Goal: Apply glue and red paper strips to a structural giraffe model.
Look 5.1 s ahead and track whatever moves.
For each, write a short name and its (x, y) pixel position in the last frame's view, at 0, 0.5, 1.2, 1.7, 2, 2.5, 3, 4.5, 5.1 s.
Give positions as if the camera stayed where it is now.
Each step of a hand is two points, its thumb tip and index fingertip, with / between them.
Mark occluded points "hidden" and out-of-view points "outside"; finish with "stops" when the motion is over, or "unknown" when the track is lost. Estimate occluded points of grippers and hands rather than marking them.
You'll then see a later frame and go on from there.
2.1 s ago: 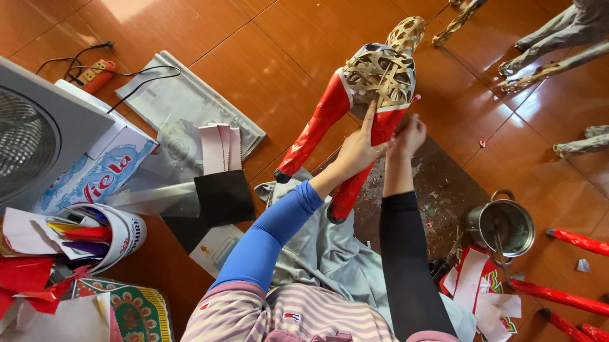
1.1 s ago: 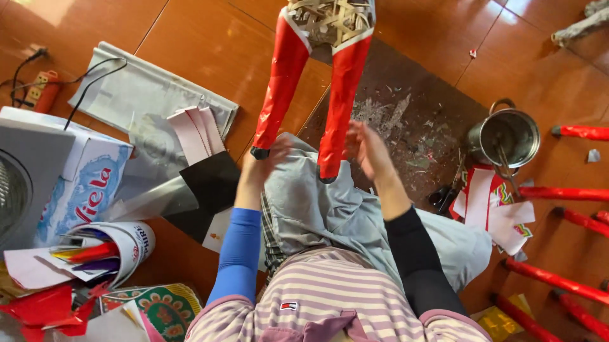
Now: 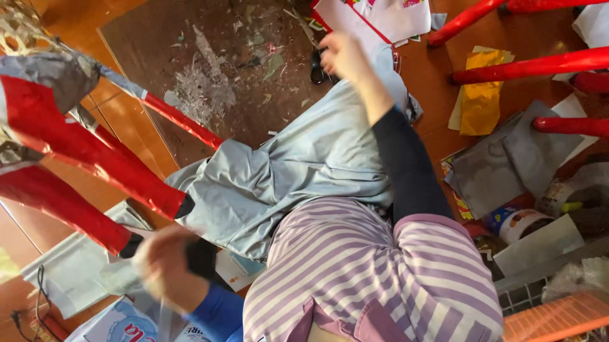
stack of red and white paper strips: (350, 23) (347, 41) (302, 90) (274, 99) (279, 87) stops
red paper strip with white back: hidden hidden hidden hidden (271, 97) (254, 112) (255, 115) (253, 108) (251, 112)
thin glue brush: (334, 8) (334, 8) hidden hidden hidden (307, 12) (264, 81) (241, 104) outside
left hand: (154, 267)/(178, 233) (259, 195)/(254, 174) (274, 141)/(266, 115) (279, 121)/(274, 113) (279, 120)/(272, 114) (264, 128)/(262, 124) (266, 130)/(266, 122) (269, 130)/(278, 122) (261, 129)/(268, 120)
right hand: (323, 56)/(319, 46) (367, 61)/(378, 43) (286, 118)/(281, 114) unknown

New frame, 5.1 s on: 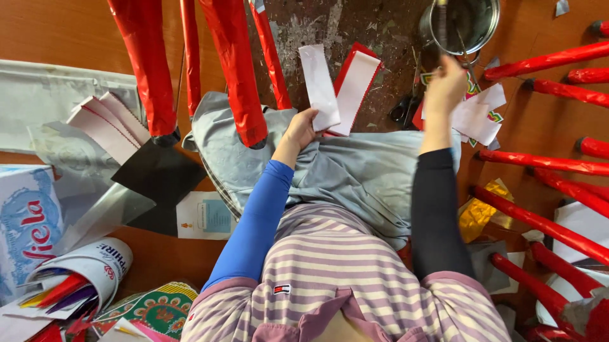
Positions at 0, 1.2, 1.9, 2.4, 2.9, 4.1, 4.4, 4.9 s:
red paper strip with white back: (319, 85) (326, 91) (332, 110) (357, 134) (382, 144) outside outside outside
thin glue brush: (442, 33) (453, 49) stops
left hand: (316, 107)/(326, 104) (307, 108)/(311, 101) (323, 101)/(319, 93) (355, 137)/(357, 129) (332, 181)/(329, 167) outside outside outside
right hand: (434, 69)/(441, 52) (351, 92)/(353, 84) (344, 131)/(351, 127) (386, 137)/(392, 128) (430, 162)/(436, 155) outside outside outside

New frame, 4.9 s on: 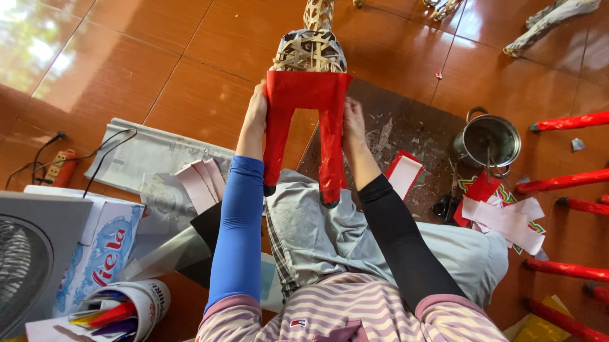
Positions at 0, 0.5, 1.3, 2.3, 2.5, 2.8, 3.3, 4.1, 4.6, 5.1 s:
red paper strip with white back: hidden hidden (406, 179) (407, 182) (406, 181) (400, 178) (379, 168) stops
thin glue brush: (489, 161) (489, 161) (489, 161) (501, 146) (500, 147) (468, 160) (425, 151) (397, 203) (405, 215) (386, 158)
left hand: (261, 82)/(275, 84) (268, 77)/(293, 87) (274, 221)/(296, 226) (383, 194)/(382, 190) (381, 194)/(379, 189) (376, 189)/(375, 188) (369, 190)/(369, 186) (373, 198)/(379, 194) (371, 194)/(379, 195) (369, 197)/(366, 189)
right hand: (351, 97)/(341, 94) (354, 100)/(353, 81) (382, 205)/(373, 203) (491, 166)/(511, 152) (493, 173)/(505, 160) (470, 178)/(472, 171) (441, 183)/(433, 177) (415, 222)/(408, 213) (421, 235)/(417, 229) (397, 182)/(393, 170)

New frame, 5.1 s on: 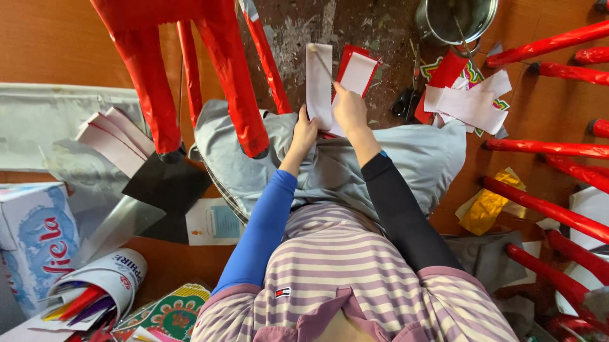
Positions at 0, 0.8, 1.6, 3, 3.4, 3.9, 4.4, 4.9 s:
red paper strip with white back: (319, 85) (352, 96) (281, 199) outside outside outside outside outside
thin glue brush: (324, 66) (457, 47) (457, 47) (457, 47) (457, 47) (457, 47) (457, 47) (473, 32)
left hand: (315, 116)/(311, 106) (351, 96)/(349, 86) (301, 174)/(257, 129) outside outside outside outside outside
right hand: (342, 97)/(335, 80) (364, 95)/(362, 84) (306, 135)/(299, 123) outside outside outside outside (299, 40)/(304, 18)

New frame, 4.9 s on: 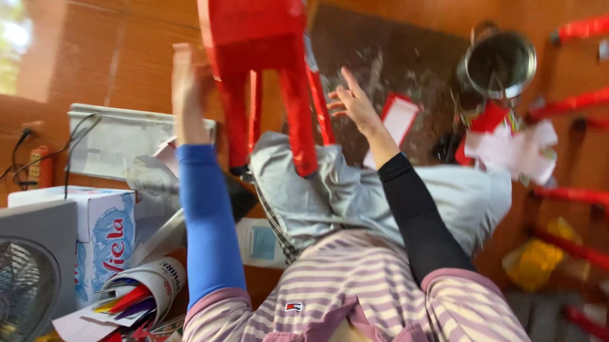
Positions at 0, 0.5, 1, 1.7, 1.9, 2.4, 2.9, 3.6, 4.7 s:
red paper strip with white back: hidden (403, 122) (398, 121) (396, 121) (396, 121) (365, 119) (364, 121) (362, 115) (372, 104)
thin glue brush: (498, 82) (521, 66) (542, 52) (502, 64) (494, 69) (426, 77) (363, 101) (392, 149) (449, 57)
left hand: (179, 46)/(202, 38) (377, 152)/(378, 151) (377, 145)/(372, 137) (374, 138)/(373, 133) (369, 138)/(368, 131) (359, 139)/(364, 134) (362, 148)/(365, 143) (357, 139)/(365, 137) (366, 131)/(366, 127)
right hand: (343, 86)/(347, 70) (391, 140)/(385, 133) (495, 76)/(509, 68) (471, 105)/(479, 92) (472, 106)/(470, 95) (440, 114)/(432, 106) (387, 126)/(381, 116) (413, 176)/(407, 165) (444, 97)/(444, 82)

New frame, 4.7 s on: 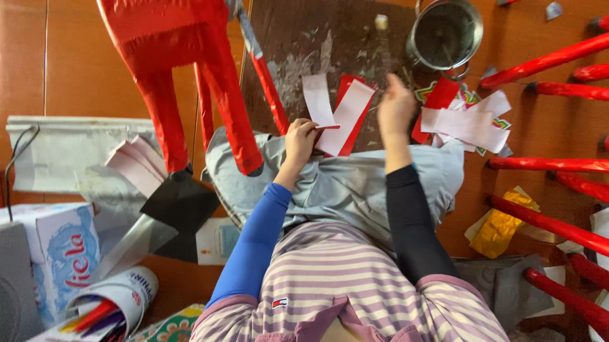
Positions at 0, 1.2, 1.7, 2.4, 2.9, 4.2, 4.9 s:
woven giraffe model with red legs: (171, 33) (171, 33) (171, 33) (171, 33) (171, 33) (177, 12) (206, 5)
red paper strip with white back: (167, 49) (167, 49) (167, 49) (167, 49) (167, 49) (167, 49) (212, 34)
red paper strip with white back: (160, 16) (160, 16) (160, 16) (160, 16) (160, 16) (160, 16) outside
red paper strip with white back: (319, 102) (274, 83) outside outside outside outside outside
thin glue brush: (386, 52) hidden (452, 64) stops
left hand: (316, 130)/(316, 126) (213, 138)/(206, 128) outside outside outside (125, 32)/(125, 14) (219, 135)/(200, 92)
right hand: (389, 91)/(388, 76) (362, 17)/(351, 11) outside outside outside (263, 1)/outside (277, 137)/(273, 79)

